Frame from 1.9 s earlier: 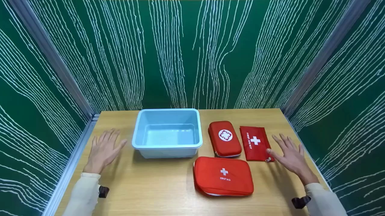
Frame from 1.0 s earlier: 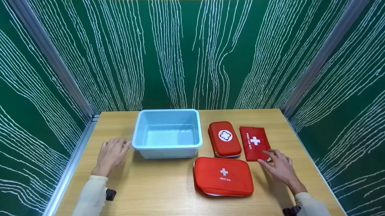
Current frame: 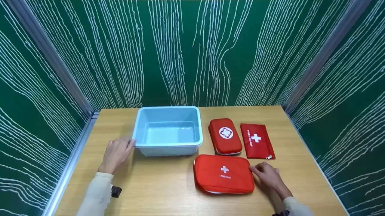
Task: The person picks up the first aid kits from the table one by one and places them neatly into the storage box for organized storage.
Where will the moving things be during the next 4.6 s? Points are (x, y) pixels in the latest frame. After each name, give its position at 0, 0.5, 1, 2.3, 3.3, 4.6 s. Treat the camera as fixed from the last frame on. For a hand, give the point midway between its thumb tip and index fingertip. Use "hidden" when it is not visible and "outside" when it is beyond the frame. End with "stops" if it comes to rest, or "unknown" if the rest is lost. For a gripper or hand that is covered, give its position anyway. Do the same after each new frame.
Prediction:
large red first aid bag: (224, 174) (224, 174) (224, 174) (236, 170) (247, 151) (237, 132)
right hand: (259, 167) (256, 168) (255, 168) (268, 163) (281, 149) (272, 130)

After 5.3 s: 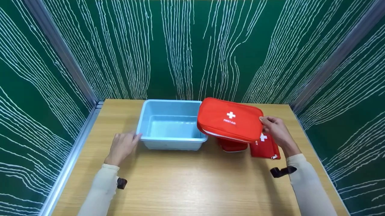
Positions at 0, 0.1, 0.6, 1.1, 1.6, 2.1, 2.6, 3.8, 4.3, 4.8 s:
large red first aid bag: (230, 120) (228, 119) (215, 116) (203, 117) (194, 120) (186, 123) (174, 128) stops
right hand: (267, 118) (264, 116) (251, 111) (237, 109) (225, 109) (214, 113) (215, 115) (251, 130) (252, 137) (251, 144)

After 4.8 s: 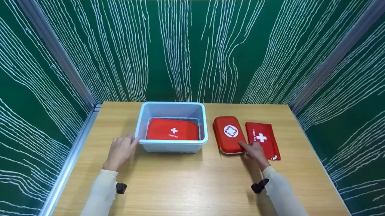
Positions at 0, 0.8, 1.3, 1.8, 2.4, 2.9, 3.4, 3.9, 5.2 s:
red hard first aid case with round logo: (230, 134) (230, 134) (229, 135) (230, 134) (232, 131) (235, 129) (240, 122) (241, 115) (223, 107)
right hand: (251, 145) (249, 145) (248, 145) (249, 143) (258, 135) (263, 132) (269, 124) (270, 118) (256, 106)

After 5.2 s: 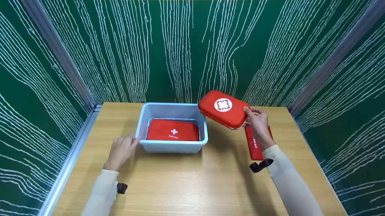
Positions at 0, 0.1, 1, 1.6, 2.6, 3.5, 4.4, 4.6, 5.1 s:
red hard first aid case with round logo: (224, 109) (221, 109) (200, 118) (195, 122) (187, 126) (183, 126) (178, 129) stops
right hand: (255, 107) (252, 107) (230, 108) (222, 110) (212, 113) (210, 119) (239, 121) (249, 123) (271, 130)

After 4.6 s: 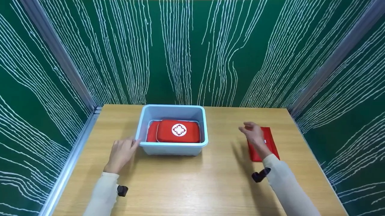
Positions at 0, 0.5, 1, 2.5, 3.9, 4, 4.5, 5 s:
flat red first aid pouch: (265, 142) (265, 142) (265, 142) (262, 144) (260, 129) (259, 127) (244, 116) (222, 112)
right hand: (249, 124) (272, 132) (284, 143) (282, 158) (292, 128) (291, 125) (277, 110) (256, 103)

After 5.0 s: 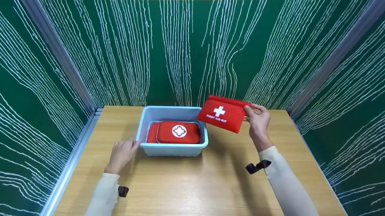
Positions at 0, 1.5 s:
flat red first aid pouch: (222, 113) (181, 131)
right hand: (256, 104) (214, 118)

